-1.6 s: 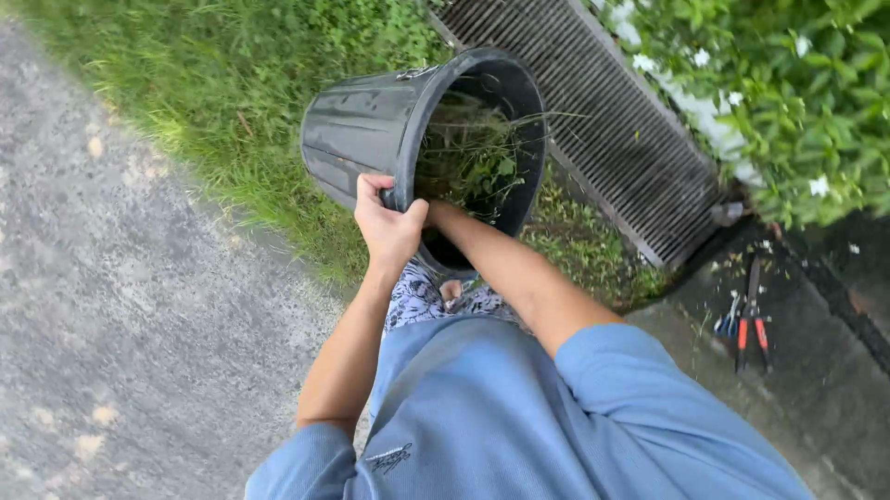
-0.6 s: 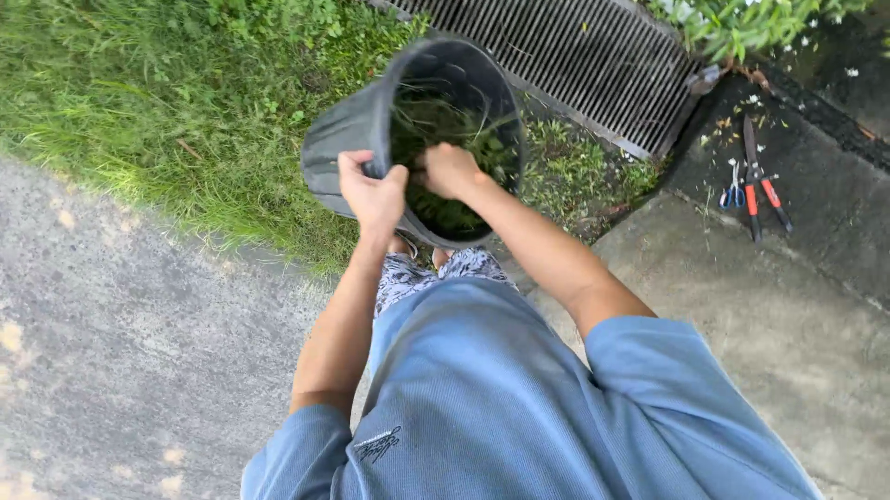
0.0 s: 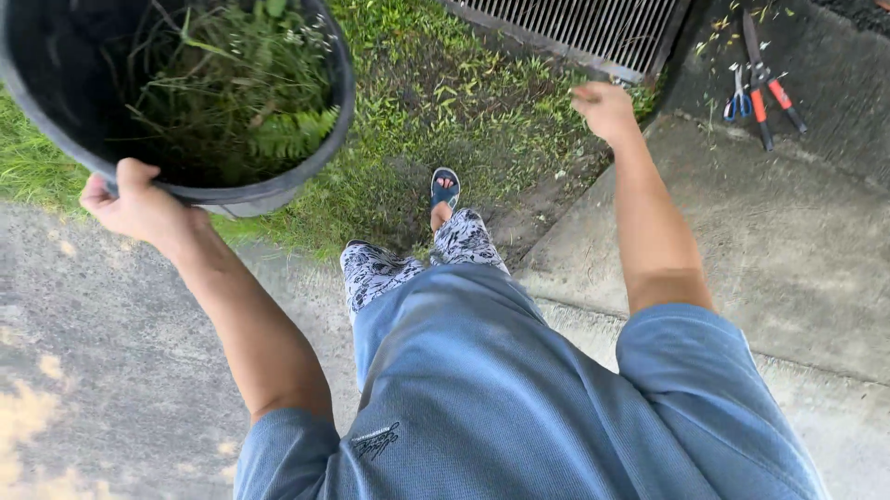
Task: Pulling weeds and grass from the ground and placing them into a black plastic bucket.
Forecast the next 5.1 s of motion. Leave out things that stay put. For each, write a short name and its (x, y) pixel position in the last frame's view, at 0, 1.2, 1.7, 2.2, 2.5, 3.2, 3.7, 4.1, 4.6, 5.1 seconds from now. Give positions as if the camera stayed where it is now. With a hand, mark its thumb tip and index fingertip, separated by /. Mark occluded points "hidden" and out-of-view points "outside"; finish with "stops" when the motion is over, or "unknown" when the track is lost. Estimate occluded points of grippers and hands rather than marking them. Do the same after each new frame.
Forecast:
black plastic bucket: (178, 83) (108, 250) (126, 226) (207, 240) (196, 233) (129, 182) outside outside outside outside
left hand: (144, 164)/(110, 165) (65, 309)/(31, 309) (81, 292)/(50, 288) (147, 276)/(119, 271) (137, 274)/(111, 269) (56, 198)/(30, 205) outside outside outside outside/(77, 2)
right hand: (572, 99)/(572, 91) (535, 274)/(536, 264) (511, 268)/(511, 258) (484, 299)/(484, 287) (467, 289)/(466, 278) (431, 229)/(435, 228) (313, 20)/(319, 17) (268, 2)/(275, 1) (248, 9)/outside outside

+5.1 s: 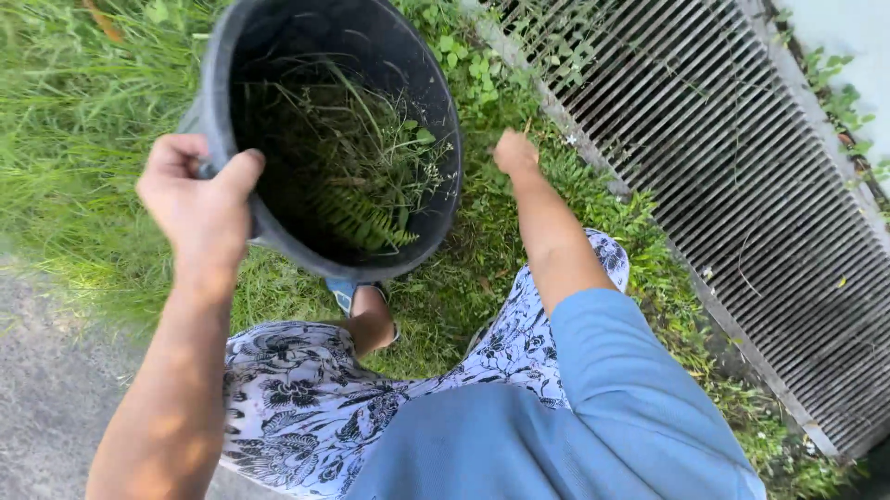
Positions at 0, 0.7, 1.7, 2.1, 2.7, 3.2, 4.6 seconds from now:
black plastic bucket: (331, 136) (333, 159) (291, 162) (295, 163) (315, 160) (282, 160) (319, 138)
small tuft of green weeds: hidden hidden hidden (481, 168) (465, 95) hidden hidden
left hand: (252, 156)/(219, 156) (326, 146)/(292, 144) (181, 160)/(153, 154) (185, 156)/(157, 150) (256, 124)/(228, 119) (144, 141)/(121, 134) (208, 98)/(184, 102)
right hand: (500, 151)/(511, 137) (482, 159)/(483, 167) (488, 144)/(480, 160) (490, 150)/(479, 164) (485, 36)/(473, 46) (465, 125)/(468, 121) (440, 167)/(447, 175)

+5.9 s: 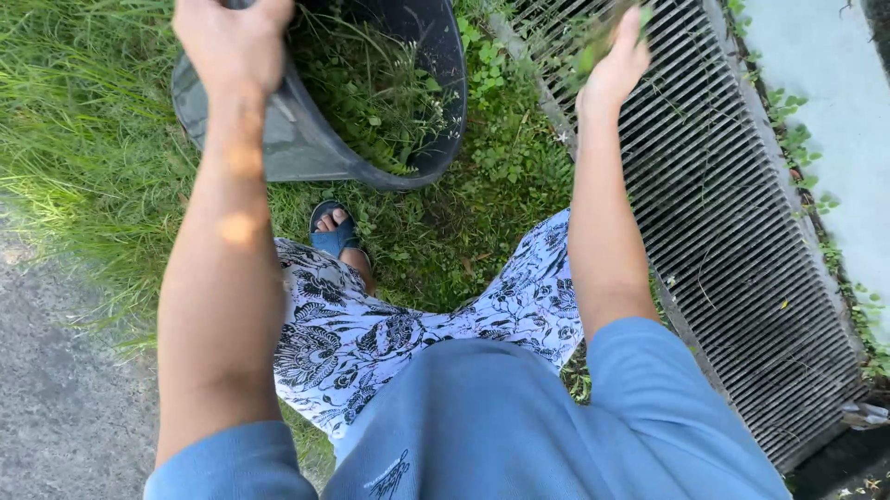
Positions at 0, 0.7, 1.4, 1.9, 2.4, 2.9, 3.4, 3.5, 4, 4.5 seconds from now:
black plastic bucket: hidden (362, 91) (363, 86) (364, 75) (361, 78) (357, 79) (355, 75) (357, 77) (364, 65) (360, 68)
right hand: (630, 15)/(603, 29) (494, 77)/(497, 66) (500, 142)/(491, 147) (493, 136)/(495, 117) (498, 132)/(499, 139) (517, 140)/(505, 142) (515, 138)/(506, 143) (506, 132)/(508, 143) (493, 145)/(503, 149) (502, 144)/(502, 153)

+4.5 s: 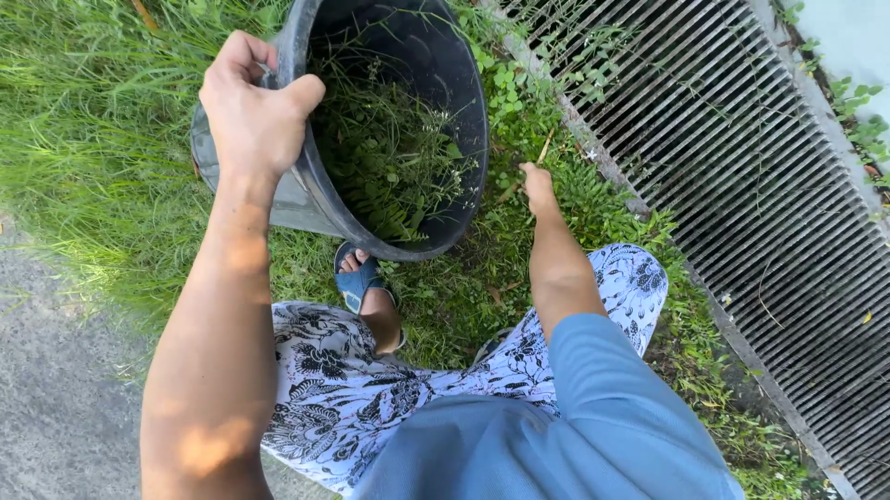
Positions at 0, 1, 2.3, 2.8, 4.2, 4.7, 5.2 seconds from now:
black plastic bucket: (356, 131) (353, 130) (377, 121) (373, 122) (390, 113) (421, 106) (457, 115)
left hand: (302, 82)/(267, 79) (348, 75)/(315, 64) (351, 72)/(315, 65) (358, 70)/(323, 64) (387, 69)/(354, 60) (398, 59)/(367, 50) (468, 70)/(430, 60)
right hand: (521, 163)/(522, 171) (555, 134)/(545, 144) (530, 175)/(526, 177) (487, 186)/(494, 165) (501, 202)/(522, 201) (516, 117)/(515, 106) (528, 121)/(532, 130)

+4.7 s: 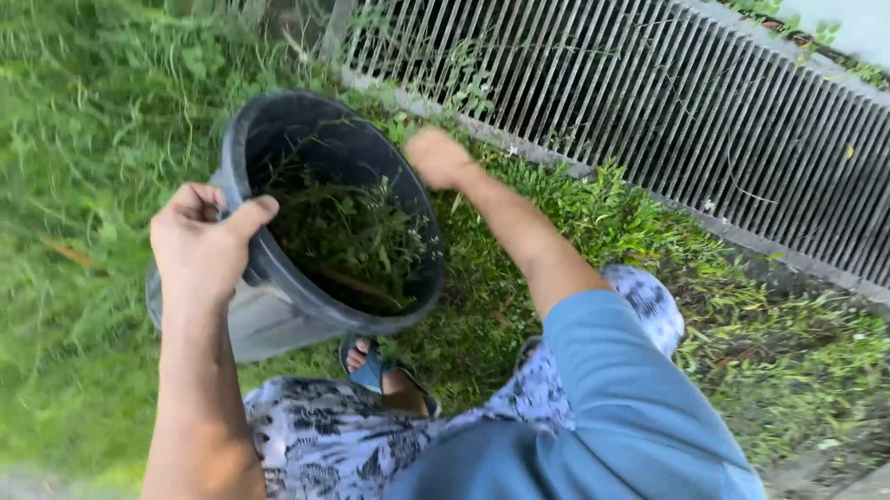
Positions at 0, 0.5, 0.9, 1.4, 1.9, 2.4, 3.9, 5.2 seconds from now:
black plastic bucket: (309, 225) (344, 214) (344, 197) (315, 275) (467, 485) hidden hidden (786, 267)
left hand: (263, 201)/(230, 211) (330, 174)/(292, 185) (332, 174)/(293, 186) (226, 318)/(177, 333) (450, 430)/(280, 414) unknown
right hand: (424, 152)/(418, 143) (440, 146)/(449, 150) (421, 106)/(422, 120) (693, 172)/(673, 154) unknown

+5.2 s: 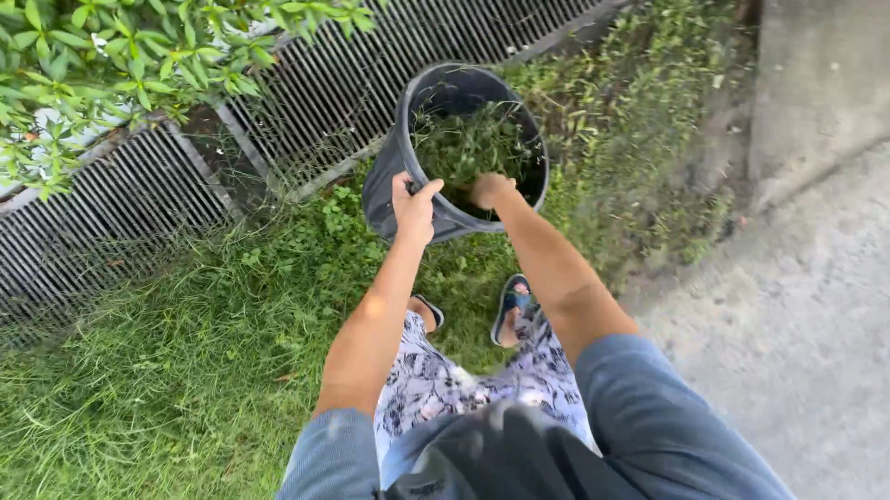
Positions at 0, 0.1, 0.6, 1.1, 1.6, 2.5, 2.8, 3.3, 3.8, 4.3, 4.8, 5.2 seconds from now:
black plastic bucket: (456, 153) (449, 152) (422, 143) (419, 131) (426, 138) (444, 152) (411, 149) (349, 212) (315, 241) (315, 240) (339, 219) (348, 202)
left hand: (440, 184)/(419, 178) (431, 180)/(412, 174) (388, 170)/(373, 163) (383, 129)/(371, 128) (393, 142)/(380, 139) (416, 142)/(403, 135) (362, 146)/(349, 136) (316, 242)/(300, 229) (288, 280)/(272, 274) (286, 277)/(280, 280) (306, 234)/(290, 223) (308, 195)/(298, 180)
right hand: (474, 191)/(479, 191) (459, 185)/(480, 186) (514, 123)/(513, 83) (461, 82)/(460, 69) (432, 151)/(436, 144) (480, 111)/(477, 102) (520, 124)/(520, 117) (471, 171)/(472, 155) (478, 164)/(481, 164) (473, 158)/(474, 161) (472, 190)/(474, 194) (448, 156)/(449, 158)

